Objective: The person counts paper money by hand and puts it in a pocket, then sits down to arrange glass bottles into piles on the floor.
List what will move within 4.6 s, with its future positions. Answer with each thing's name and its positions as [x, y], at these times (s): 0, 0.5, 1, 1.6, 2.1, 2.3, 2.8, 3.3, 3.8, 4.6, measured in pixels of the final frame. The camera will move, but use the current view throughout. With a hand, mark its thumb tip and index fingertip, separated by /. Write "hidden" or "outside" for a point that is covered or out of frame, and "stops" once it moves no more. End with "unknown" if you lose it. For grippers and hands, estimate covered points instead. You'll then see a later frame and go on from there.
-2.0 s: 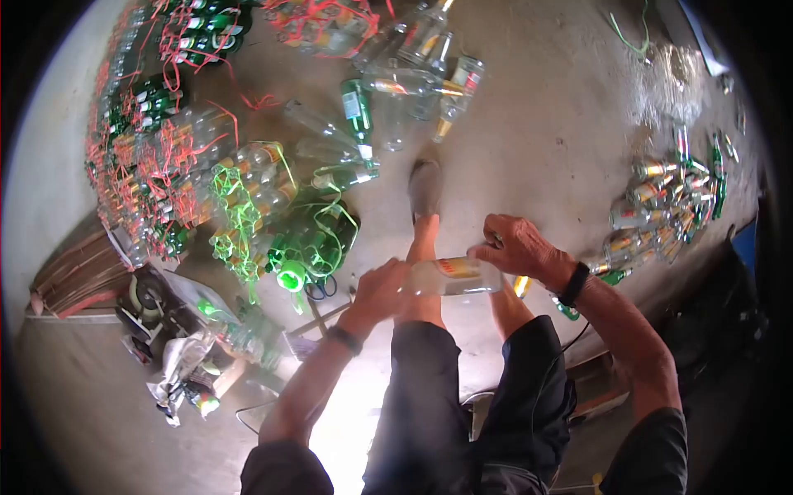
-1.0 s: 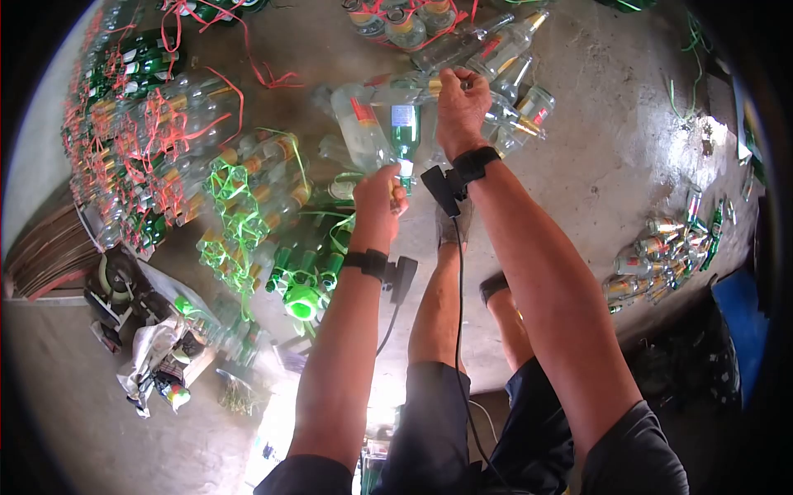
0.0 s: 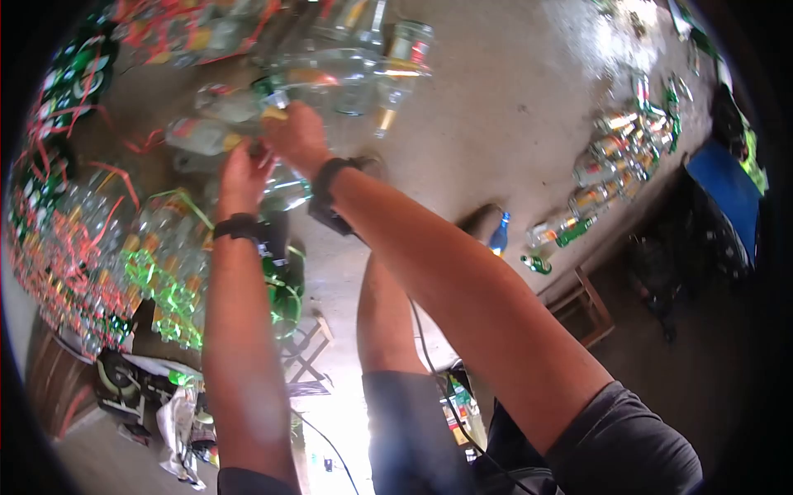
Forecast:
blue glass bottle with yellow label: [499, 235] [499, 235] [499, 235] [499, 235] [496, 250] [483, 249] [482, 254] [498, 257] stops
small green glass bottle: [537, 264] [537, 264] [537, 264] [537, 264] [537, 264] [535, 263] [529, 279] [514, 282] [522, 283] [522, 280]
left hand: [246, 136]/[251, 137] [253, 153]/[257, 155] [348, 237]/[339, 225] [516, 261]/[529, 242] [507, 237]/[518, 234] [497, 231]/[502, 228] [492, 293]/[485, 294] [509, 286]/[505, 293] stops
right hand: [270, 123]/[282, 119] [342, 171]/[346, 162] [524, 244]/[523, 238] [570, 308]/[563, 311] [531, 251]/[519, 254] [526, 250]/[519, 252] [520, 285]/[511, 286] [494, 297]/[487, 302] [520, 283]/[518, 279] [567, 239]/[569, 237]

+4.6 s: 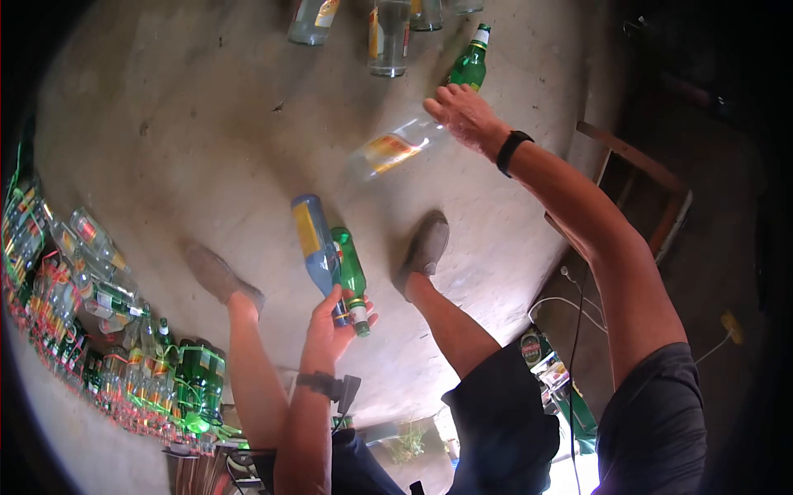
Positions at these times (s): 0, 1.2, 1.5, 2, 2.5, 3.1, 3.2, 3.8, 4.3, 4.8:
blue glass bottle with yellow label: [316, 245] [321, 246] [322, 247] [315, 247] [229, 302] [111, 378] [104, 384] [93, 368] [98, 360] [102, 350]
small green glass bottle: [349, 272] [352, 270] [355, 272] [324, 293] [233, 387] [105, 423] [97, 424] hidden hidden [102, 381]
clear glass bottle with red and yellow label: [396, 146] [443, 76] [435, 89] [426, 156] [345, 238] [85, 342] [87, 340] [87, 340] [94, 328] [98, 322]
green glass beer bottle: [468, 66] [473, 125] [465, 156] [432, 221] [340, 280] [98, 374] [101, 373] [95, 361] [101, 353] [110, 351]
left hand: [335, 285]/[350, 293] [339, 290]/[349, 300] [339, 291]/[349, 300] [334, 289]/[341, 299] [263, 343]/[276, 350] [128, 400]/[140, 399] [118, 401]/[129, 400] [99, 371]/[108, 369] [102, 358]/[110, 358] [105, 350]/[114, 351]
right hand: [442, 113]/[439, 109] [501, 76]/[478, 61] [489, 111]/[478, 96] [474, 198]/[478, 190] [384, 303]/[393, 297] [112, 406]/[121, 398] [113, 396]/[118, 386] [100, 369]/[103, 364] [104, 356]/[108, 350] [111, 353]/[113, 346]

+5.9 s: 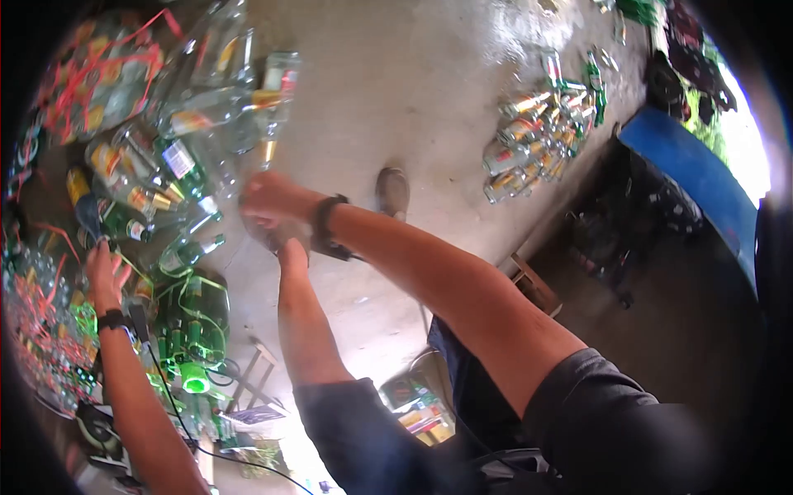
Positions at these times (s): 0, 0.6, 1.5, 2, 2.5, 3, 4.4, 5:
clear glass bottle with gold neck foil: hidden [528, 105] [528, 105] [523, 104] [523, 113] [505, 102] hidden hidden
clear glass bottle with gold neck foil: hidden [523, 124] [523, 124] [523, 124] [518, 128] [501, 121] [403, 42] [354, 3]
cloudy clear glass bottle with gold neck foil: hidden [509, 156] [509, 156] [514, 151] [530, 134] [518, 120] [404, 14] outside
left hand: [103, 238]/[104, 241] [268, 249]/[247, 241] [546, 139]/[527, 111] [519, 113]/[512, 90] [519, 120]/[511, 107] [501, 114]/[488, 104] [423, 41]/[394, 14] [395, 42]/[405, 32]
right hand: [242, 211]/[251, 211] [522, 221]/[520, 223] [512, 165]/[507, 173] [514, 151]/[511, 156] [539, 137]/[523, 131] [532, 125]/[511, 118] [418, 56]/[423, 44] [398, 86]/[388, 66]

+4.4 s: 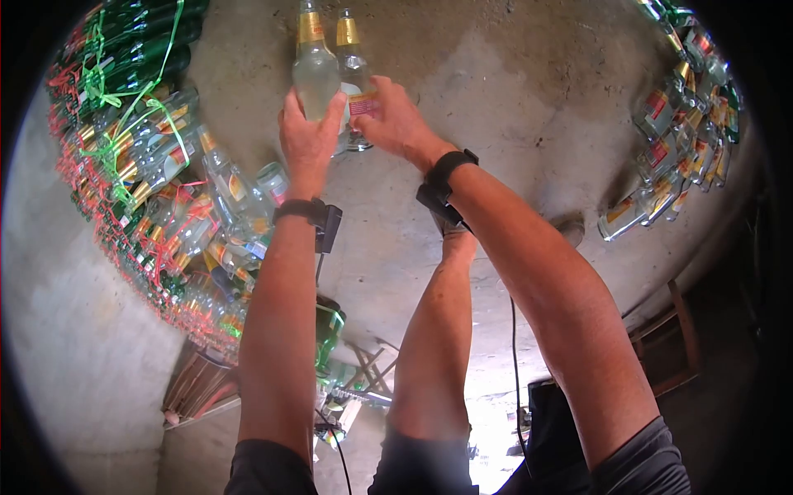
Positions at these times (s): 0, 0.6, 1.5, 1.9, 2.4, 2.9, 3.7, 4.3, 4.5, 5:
clear glass bottle with gold neck foil: [356, 90] [273, 96] stops
cloudy clear glass bottle with gold neck foil: [316, 72] [256, 100] [256, 107] [258, 106] [226, 99] stops
clear glass bottle with gold neck foil: [628, 213] [628, 213] [628, 213] [628, 213] [628, 213] [624, 196] [406, 140] [310, 131] [299, 121] [300, 131]
clear glass bottle with gold neck foil: hidden hidden hidden [662, 195] [658, 199] [662, 191] [444, 109] [347, 130] [332, 137] [331, 124]
left hand: [343, 98]/[302, 85] [327, 116]/[332, 92] [264, 121]/[266, 94] [265, 120]/[268, 92] [597, 217]/[588, 171] [630, 225]/[618, 197] [433, 150]/[400, 134] [315, 143]/[296, 141] [290, 138]/[282, 131] [347, 140]/[352, 121]
right hand: [354, 119]/[375, 79] [377, 149]/[360, 128] [621, 195]/[624, 193] [656, 202]/[667, 197] [652, 202]/[662, 190] [655, 195]/[647, 190] [425, 109]/[446, 104] [349, 149]/[365, 139] [343, 169]/[352, 150] [503, 188]/[497, 173]

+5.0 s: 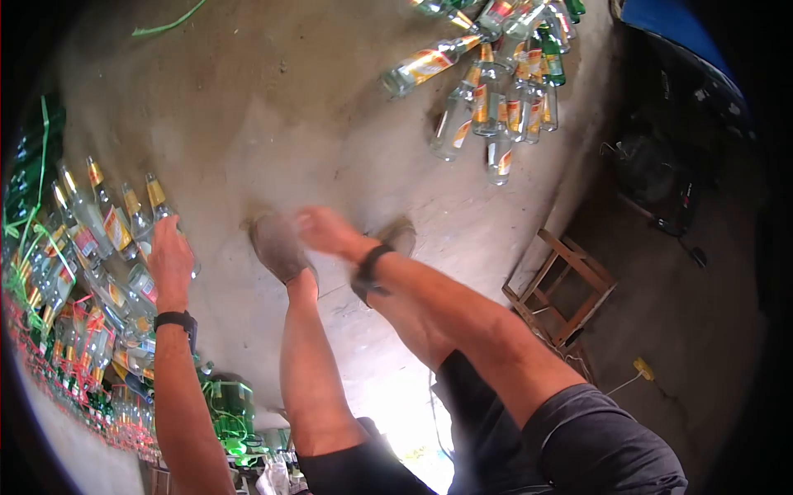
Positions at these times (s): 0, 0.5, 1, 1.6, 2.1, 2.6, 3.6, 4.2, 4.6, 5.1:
clear glass bottle with gold neck foil: [165, 223] [180, 232] stops
clear glass bottle with gold neck foil: [425, 66] [425, 66] [428, 64] [405, 116] [375, 135] [314, 160] [120, 305] [99, 315] [103, 313] [106, 306]
clear glass bottle with gold neck foil: [455, 120] [455, 120] [455, 120] [429, 131] [403, 153] [351, 172] [129, 283] [95, 289] [96, 287] [106, 286]
clear glass bottle with gold neck foil: [487, 99] [487, 99] [486, 88] [455, 124] [429, 146] [382, 171] [134, 264] [131, 280] [128, 275] [121, 279]
left hand: [176, 235]/[176, 217] [311, 187]/[294, 152] [422, 90]/[412, 55] [422, 152]/[393, 139] [401, 162]/[388, 152] [341, 183]/[335, 173] [135, 301]/[137, 287] [110, 307]/[116, 295] [108, 302]/[115, 295] [120, 297]/[127, 299]
right hand: [305, 229]/[298, 218] [499, 153]/[517, 137] [462, 95]/[497, 85] [450, 117]/[468, 114] [422, 140]/[423, 138] [373, 163]/[369, 166] [125, 293]/[128, 279] [113, 304]/[109, 287] [106, 296]/[96, 257] [107, 283]/[90, 254]

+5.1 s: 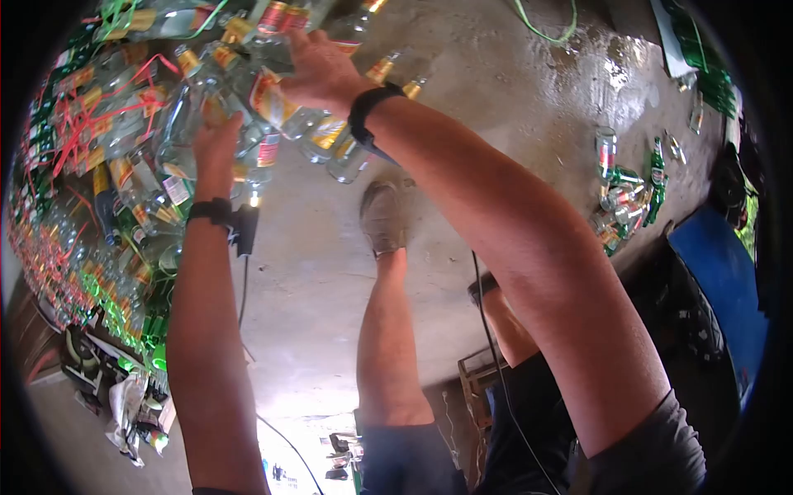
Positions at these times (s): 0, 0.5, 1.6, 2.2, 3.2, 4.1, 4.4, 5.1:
clear glass bottle with gold neck foil: hidden hidden [582, 257] [591, 256] [532, 268] [539, 252] [458, 278] [233, 423]
clear glass bottle with gold neck foil: [558, 266] [558, 266] [558, 266] [558, 266] [555, 271] [557, 294] [515, 329] [303, 457]
left hand: [240, 111]/[227, 119] [260, 135]/[224, 127] [397, 189]/[401, 166] [526, 264]/[532, 246] [528, 300]/[518, 302] [553, 290]/[553, 298] [489, 321]/[506, 318] [302, 467]/[335, 465]
right hand: [281, 85]/[293, 38] [426, 158]/[434, 135] [579, 259]/[588, 261] [585, 256]/[598, 253] [566, 250]/[571, 254] [553, 310]/[564, 291] [516, 345]/[523, 328] [383, 487]/outside

